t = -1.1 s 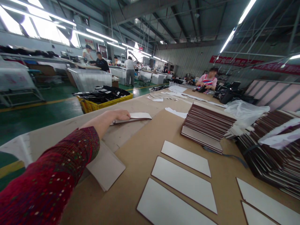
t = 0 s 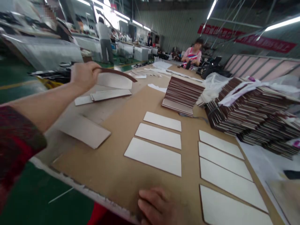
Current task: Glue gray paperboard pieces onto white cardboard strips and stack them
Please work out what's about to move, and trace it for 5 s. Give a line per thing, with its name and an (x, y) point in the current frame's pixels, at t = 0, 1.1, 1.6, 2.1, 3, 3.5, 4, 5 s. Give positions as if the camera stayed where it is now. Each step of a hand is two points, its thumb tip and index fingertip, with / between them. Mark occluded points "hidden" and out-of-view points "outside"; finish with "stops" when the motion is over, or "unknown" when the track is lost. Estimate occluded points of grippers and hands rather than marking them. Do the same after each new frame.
white cardboard strip: (114, 81) (134, 189) (156, 216) outside (146, 191) outside outside hidden
white cardboard strip: (113, 72) (142, 172) (63, 92) (85, 98) (111, 106) hidden hidden hidden
whitish plastic glue jug: (287, 201) (287, 201) (287, 201) (287, 201) (287, 201) (287, 201) (287, 201) (291, 207)
left hand: (103, 70)/(97, 70) (110, 172)/(118, 166) (26, 105)/(29, 100) unknown
right hand: (141, 224)/(136, 208) (153, 198)/(147, 179) (178, 220)/(160, 208) outside/(171, 224) outside/(150, 192) outside outside outside

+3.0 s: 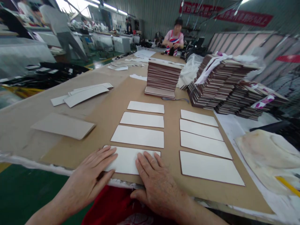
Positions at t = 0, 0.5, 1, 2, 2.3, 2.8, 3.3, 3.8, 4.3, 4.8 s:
white cardboard strip: (131, 160) (165, 170) (165, 170) hidden hidden hidden hidden hidden hidden hidden
yellow-handled glue brush: (288, 186) (288, 186) (295, 195) (279, 182) (281, 188) (297, 185) (289, 197) (285, 187) outside (288, 182)
whitish plastic glue jug: (267, 157) (267, 157) (267, 157) (254, 154) (252, 157) stops
right hand: (131, 197)/(136, 161) (205, 183)/(202, 165) outside (288, 198)/(281, 189) (292, 191)/(288, 190) outside outside/(291, 194) (298, 192)/(282, 182) outside outside/(295, 182)

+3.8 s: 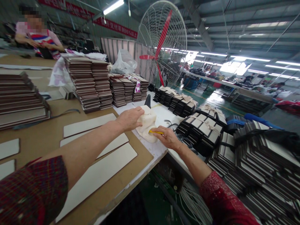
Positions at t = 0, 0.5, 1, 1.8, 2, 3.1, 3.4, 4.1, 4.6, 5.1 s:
yellow-handled glue brush: (156, 132) (158, 126) (157, 128) (157, 136) (158, 132) (155, 132) (155, 133) (156, 132) (156, 133) (158, 125)
whitish plastic glue jug: (147, 124) (147, 124) (147, 125) (146, 124) (147, 123) (146, 122) (146, 123) (153, 115) (153, 109) (155, 102)
left hand: (141, 124)/(143, 116) (141, 124)/(143, 116) (140, 124)/(143, 116) (141, 124)/(143, 116) (141, 124)/(143, 116) (144, 114)/(135, 105) (148, 115)/(136, 101) (150, 125)/(150, 94) (150, 121)/(145, 87) (149, 119)/(146, 81)
right hand: (154, 132)/(151, 132) (154, 122)/(157, 128) (159, 120)/(156, 126) (154, 133)/(155, 133) (154, 133)/(154, 133) (155, 138)/(154, 135) (156, 137)/(154, 135) (158, 141)/(156, 136) (155, 134)/(154, 128) (160, 137)/(159, 130)

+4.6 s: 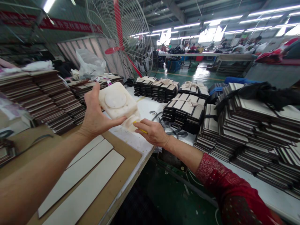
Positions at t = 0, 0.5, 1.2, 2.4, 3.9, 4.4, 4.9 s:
yellow-handled glue brush: (140, 129) (136, 120) (140, 125) (138, 128) (156, 119) (145, 110) (48, 130)
whitish plastic glue jug: (120, 107) (112, 99) (116, 107) (120, 114) (130, 121) (123, 118) (123, 118)
left hand: (125, 120)/(99, 84) (120, 118)/(88, 78) (123, 124)/(104, 90) (122, 118)/(99, 94) (129, 120)/(111, 106) (25, 181)/(24, 193) (32, 178)/(41, 164)
right hand: (135, 131)/(133, 126) (138, 133)/(137, 126) (140, 123)/(138, 126) (135, 129)/(136, 126) (160, 110)/(158, 115) (150, 101)/(147, 107) (50, 116)/(51, 124)

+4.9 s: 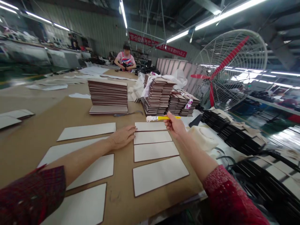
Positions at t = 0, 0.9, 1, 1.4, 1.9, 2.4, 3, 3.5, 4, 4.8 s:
yellow-handled glue brush: (162, 118) (149, 120) (149, 120) (151, 120) (163, 121) (171, 119) (156, 119) (152, 123) (168, 123) (159, 125)
right hand: (168, 111)/(165, 116) (152, 114)/(150, 118) (152, 114)/(150, 119) (153, 114)/(152, 119) (164, 115)/(164, 118) (171, 115)/(172, 117) (159, 113)/(157, 117) (154, 117)/(153, 121) (169, 118)/(168, 122) (163, 118)/(161, 123)

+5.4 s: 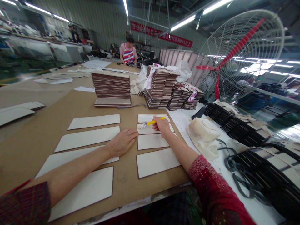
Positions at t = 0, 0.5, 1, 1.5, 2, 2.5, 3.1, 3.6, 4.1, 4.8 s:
yellow-handled glue brush: (151, 122) (167, 121) (162, 123) (157, 125) (166, 125) (166, 127) (165, 131) (155, 135) (172, 134) (184, 131)
left hand: (135, 139)/(139, 135) (135, 139)/(140, 135) (135, 139)/(139, 135) (136, 139)/(139, 136) (135, 139)/(139, 136) (136, 140)/(139, 135) (135, 155)/(142, 150) (135, 157)/(141, 151) stops
right hand: (153, 115)/(153, 120) (168, 115)/(167, 119) unknown

